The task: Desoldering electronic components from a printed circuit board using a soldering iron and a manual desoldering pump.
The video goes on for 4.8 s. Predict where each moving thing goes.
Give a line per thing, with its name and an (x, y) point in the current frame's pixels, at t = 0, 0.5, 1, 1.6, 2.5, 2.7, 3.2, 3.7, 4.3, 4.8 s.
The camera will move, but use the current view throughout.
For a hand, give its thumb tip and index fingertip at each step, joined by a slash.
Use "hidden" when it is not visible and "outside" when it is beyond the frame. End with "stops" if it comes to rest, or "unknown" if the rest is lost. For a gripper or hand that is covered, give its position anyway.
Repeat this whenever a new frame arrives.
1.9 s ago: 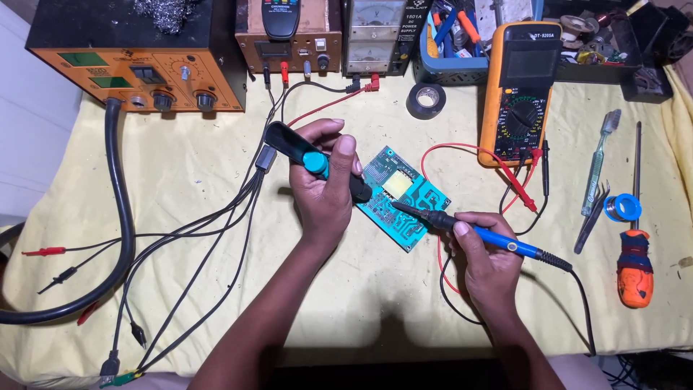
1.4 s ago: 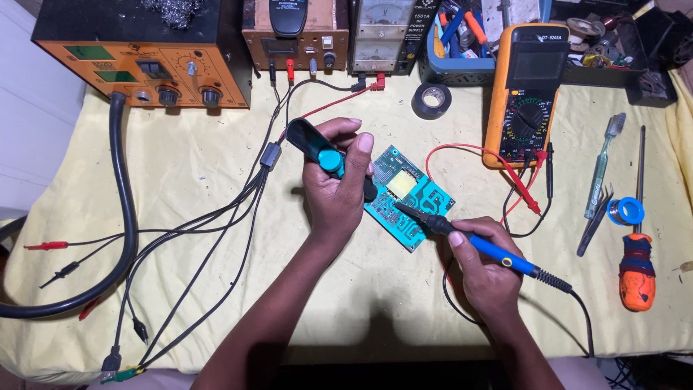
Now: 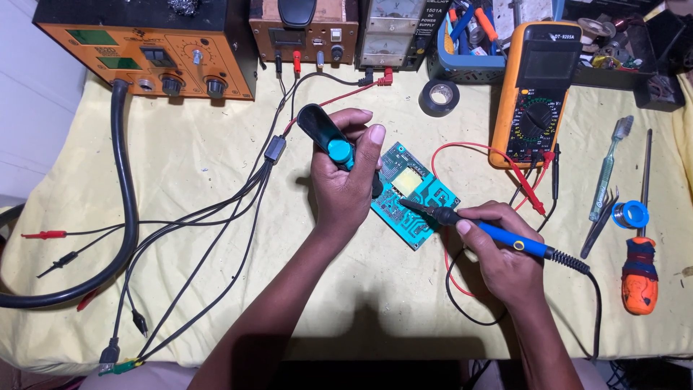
black and teal desoldering pump: (342, 155) (344, 147) (338, 131) (347, 134) (382, 139) (375, 133) (326, 159) (349, 144) stops
blue soldering iron: (493, 232) (493, 230) (494, 230) (495, 230) (518, 226) (588, 228) (551, 239) (490, 248) (489, 246) (479, 250)
left hand: (376, 132)/(368, 118) (377, 138)/(351, 121) (343, 125)/(342, 100) (356, 128)/(352, 107) (394, 137)/(393, 122) (393, 131)/(388, 106) (295, 112)/(341, 157) (374, 134)/(362, 121) (371, 139)/(365, 130) (372, 138)/(366, 131)
right hand: (461, 222)/(462, 212) (460, 221)/(462, 211) (461, 220)/(461, 211) (461, 220)/(460, 211) (487, 213)/(487, 203) (575, 214)/(577, 207) (529, 228)/(529, 219) (461, 234)/(462, 225) (460, 232)/(459, 225) (452, 236)/(450, 226)

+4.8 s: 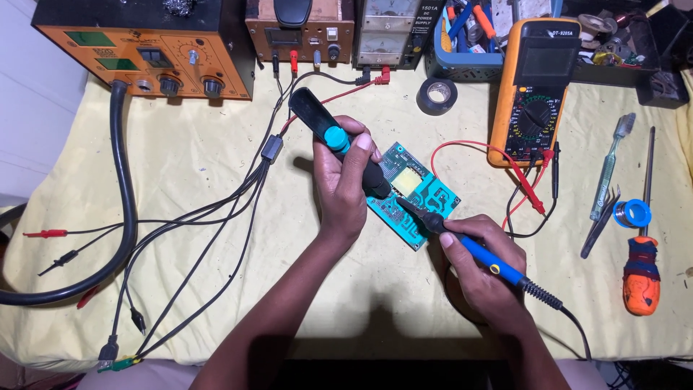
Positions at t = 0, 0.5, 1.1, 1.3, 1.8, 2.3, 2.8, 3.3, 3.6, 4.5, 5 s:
black and teal desoldering pump: (343, 146) (338, 146) (336, 144) (336, 144) (338, 143) (338, 143) (338, 144) (337, 142) (338, 143) (338, 141) (325, 137)
blue soldering iron: (474, 250) (489, 230) (490, 227) (490, 227) (492, 227) (492, 225) (492, 225) (491, 221) (493, 220) (486, 227) (490, 226)
left hand: (364, 138)/(359, 131) (360, 139)/(355, 130) (359, 138)/(354, 130) (359, 138)/(354, 130) (360, 138)/(355, 129) (361, 139)/(356, 129) (360, 139)/(355, 130) (360, 137)/(355, 130) (361, 137)/(356, 130) (360, 137)/(355, 129) (342, 129)/(325, 121)
right hand: (447, 236)/(445, 226) (464, 221)/(464, 212) (465, 222)/(465, 212) (464, 222)/(464, 212) (465, 223)/(466, 212) (467, 221)/(467, 210) (463, 223)/(463, 211) (462, 220)/(458, 211) (464, 216)/(459, 207) (455, 228)/(449, 219) (458, 226)/(454, 216)

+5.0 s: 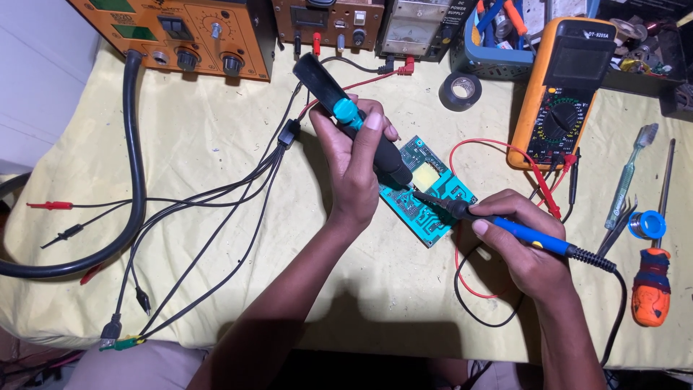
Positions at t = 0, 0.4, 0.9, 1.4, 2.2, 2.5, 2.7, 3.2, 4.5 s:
black and teal desoldering pump: (354, 124) (359, 119) (374, 122) (379, 122) (355, 135) (339, 123) (351, 118) (368, 129) (361, 128)
blue soldering iron: (511, 227) (509, 231) (510, 231) (511, 230) (563, 228) (541, 233) (521, 233) (512, 237) (509, 240)
left hand: (373, 115)/(355, 106) (376, 116)/(359, 80) (392, 126)/(383, 114) (397, 127)/(390, 117) (321, 80)/(372, 149) (339, 113)/(363, 106) (352, 107)/(365, 95) (390, 113)/(383, 105) (383, 112)/(377, 104)
right hand: (477, 225)/(474, 214) (473, 227)/(466, 218) (472, 227)/(468, 216) (475, 226)/(470, 217) (552, 227)/(552, 213) (521, 233)/(519, 216) (496, 230)/(493, 217) (485, 230)/(480, 217) (478, 234)/(475, 221)

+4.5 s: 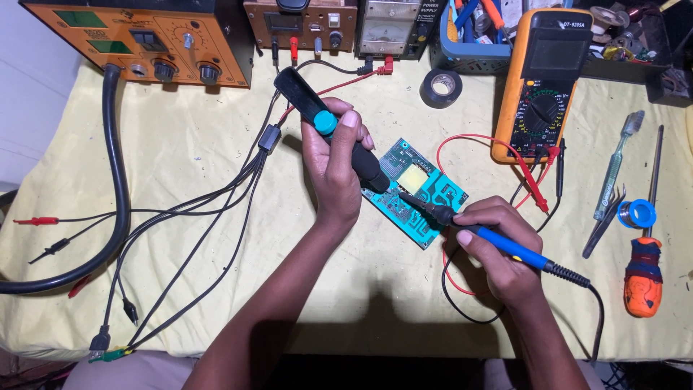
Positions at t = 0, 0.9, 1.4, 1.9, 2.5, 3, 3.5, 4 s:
black and teal desoldering pump: (332, 131) (332, 130) (331, 130) (331, 129) (330, 128) (328, 128) (327, 130) (347, 161)
blue soldering iron: (489, 236) (498, 219) (499, 213) (498, 214) (497, 216) (497, 218) (496, 220) (516, 205)
left hand: (353, 115)/(348, 107) (352, 115)/(347, 107) (351, 113)/(346, 106) (351, 113)/(346, 105) (349, 114)/(345, 112) (347, 114)/(343, 112) (346, 115)/(342, 113) (387, 152)/(373, 148)
right hand: (459, 232)/(456, 219) (473, 214)/(470, 204) (479, 204)/(474, 195) (473, 208)/(470, 198) (471, 218)/(462, 205) (475, 222)/(466, 212) (475, 225)/(466, 214) (503, 203)/(491, 188)

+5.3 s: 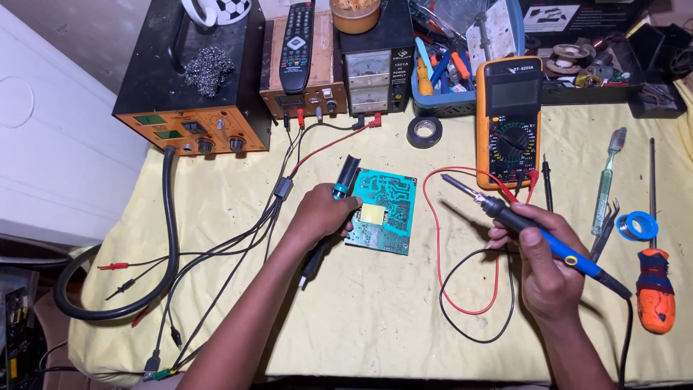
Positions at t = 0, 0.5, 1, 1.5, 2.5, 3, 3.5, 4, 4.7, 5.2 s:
black and teal desoldering pump: (332, 211) (334, 175) (327, 177) (324, 177) (324, 177) (323, 176) (322, 175) (310, 164) (315, 161) (322, 163)
blue soldering iron: (536, 233) (484, 247) (479, 242) (478, 239) (473, 241) (468, 245) (469, 246) (467, 245) stops
left hand: (358, 200)/(352, 210) (366, 156)/(359, 169) (336, 148)/(341, 155) (336, 150)/(338, 157) (336, 149)/(338, 157) (336, 149)/(338, 156) (338, 151)/(335, 153) (316, 150)/(299, 138) (323, 153)/(310, 140) (325, 160)/(329, 146)
right hand: (528, 230)/(517, 207) (457, 241)/(456, 230) (451, 243)/(450, 230) (451, 241)/(451, 229) (441, 244)/(440, 231) (434, 246)/(429, 235) (436, 246)/(430, 236) (435, 247)/(429, 238) (433, 247)/(427, 241) (433, 248)/(425, 243)

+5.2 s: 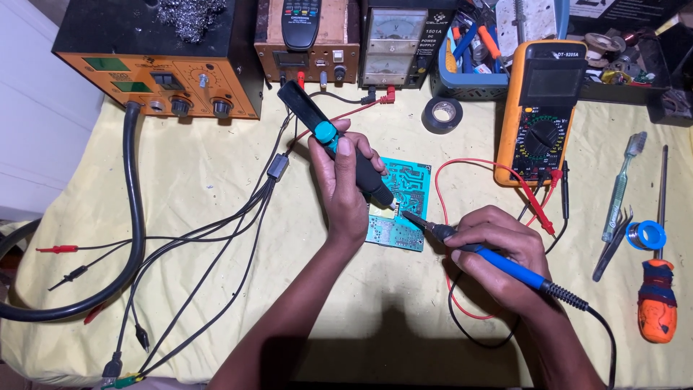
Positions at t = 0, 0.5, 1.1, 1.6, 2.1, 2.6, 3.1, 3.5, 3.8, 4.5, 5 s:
black and teal desoldering pump: (336, 144) (341, 147) (346, 150) (359, 155) (318, 121) (288, 140) (345, 156) (354, 160) stops
blue soldering iron: (492, 257) (491, 257) (491, 257) (494, 257) (553, 242) (528, 257) (504, 258) (501, 259) (494, 265) (493, 264) (492, 258)
left hand: (342, 141)/(345, 123) (349, 146)/(355, 132) (355, 149)/(361, 135) (375, 160)/(375, 148) (330, 123)/(331, 100) (269, 126)/(300, 132) (362, 146)/(362, 142) (371, 151)/(371, 150) (373, 153)/(372, 155) (377, 155)/(377, 157) (378, 153)/(378, 156)
right hand: (454, 252)/(447, 245) (452, 250)/(446, 245) (453, 252)/(447, 245) (454, 251)/(449, 244) (520, 242)/(525, 226) (495, 256)/(495, 240) (466, 257)/(466, 244) (464, 256)/(463, 244) (461, 257)/(457, 250) (464, 247)/(464, 242) (458, 238)/(459, 239)

